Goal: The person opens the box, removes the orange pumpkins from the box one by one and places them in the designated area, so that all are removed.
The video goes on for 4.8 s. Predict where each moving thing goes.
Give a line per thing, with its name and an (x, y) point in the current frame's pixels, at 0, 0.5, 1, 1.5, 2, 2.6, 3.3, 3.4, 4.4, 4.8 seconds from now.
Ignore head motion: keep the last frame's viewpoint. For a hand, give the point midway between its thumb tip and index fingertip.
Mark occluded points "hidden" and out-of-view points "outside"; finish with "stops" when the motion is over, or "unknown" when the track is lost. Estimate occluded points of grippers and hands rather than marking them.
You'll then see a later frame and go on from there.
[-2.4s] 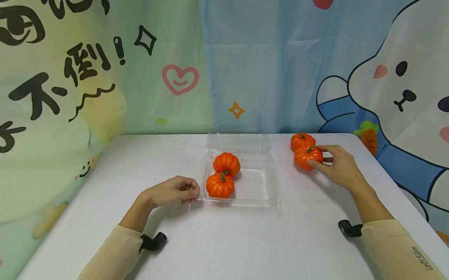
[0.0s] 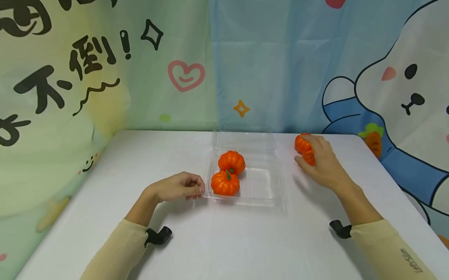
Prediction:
small orange pumpkin: (232, 162) (232, 162) (232, 162) (232, 162) (232, 162) (232, 162) (233, 163) (234, 164) (240, 162) (249, 158)
right hand: (301, 148) (287, 152) (274, 153) (263, 157) (253, 160) (246, 164) (244, 165) (245, 165) (246, 166) (258, 162)

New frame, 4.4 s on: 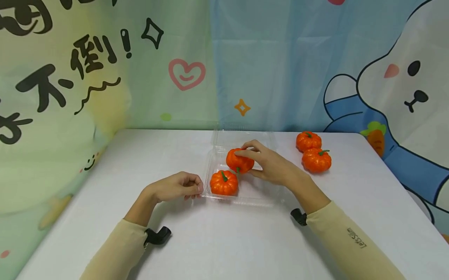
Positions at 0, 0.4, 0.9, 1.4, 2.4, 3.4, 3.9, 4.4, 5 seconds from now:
small orange pumpkin: (240, 160) (249, 157) (258, 157) (271, 160) (293, 161) (310, 174) (320, 180) (329, 182) (329, 183)
right hand: (247, 164) (258, 160) (267, 161) (279, 163) (303, 164) (322, 174) (332, 179) (339, 179) (340, 180)

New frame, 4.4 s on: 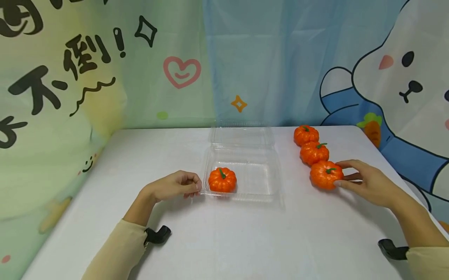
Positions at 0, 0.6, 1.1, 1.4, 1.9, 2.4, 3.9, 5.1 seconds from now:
right hand: (337, 172) (337, 173) (338, 163) (326, 157) (301, 154) (284, 154) (239, 170) (234, 182)

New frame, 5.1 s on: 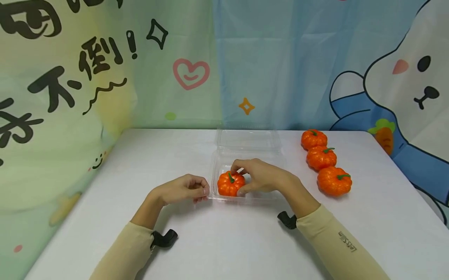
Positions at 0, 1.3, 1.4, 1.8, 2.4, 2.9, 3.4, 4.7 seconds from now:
small orange pumpkin: (231, 184) (250, 171) (253, 169) (266, 162) (286, 161) (305, 166) (320, 174) (342, 206)
right hand: (240, 184) (255, 172) (258, 170) (272, 165) (292, 164) (312, 168) (329, 176) (347, 203)

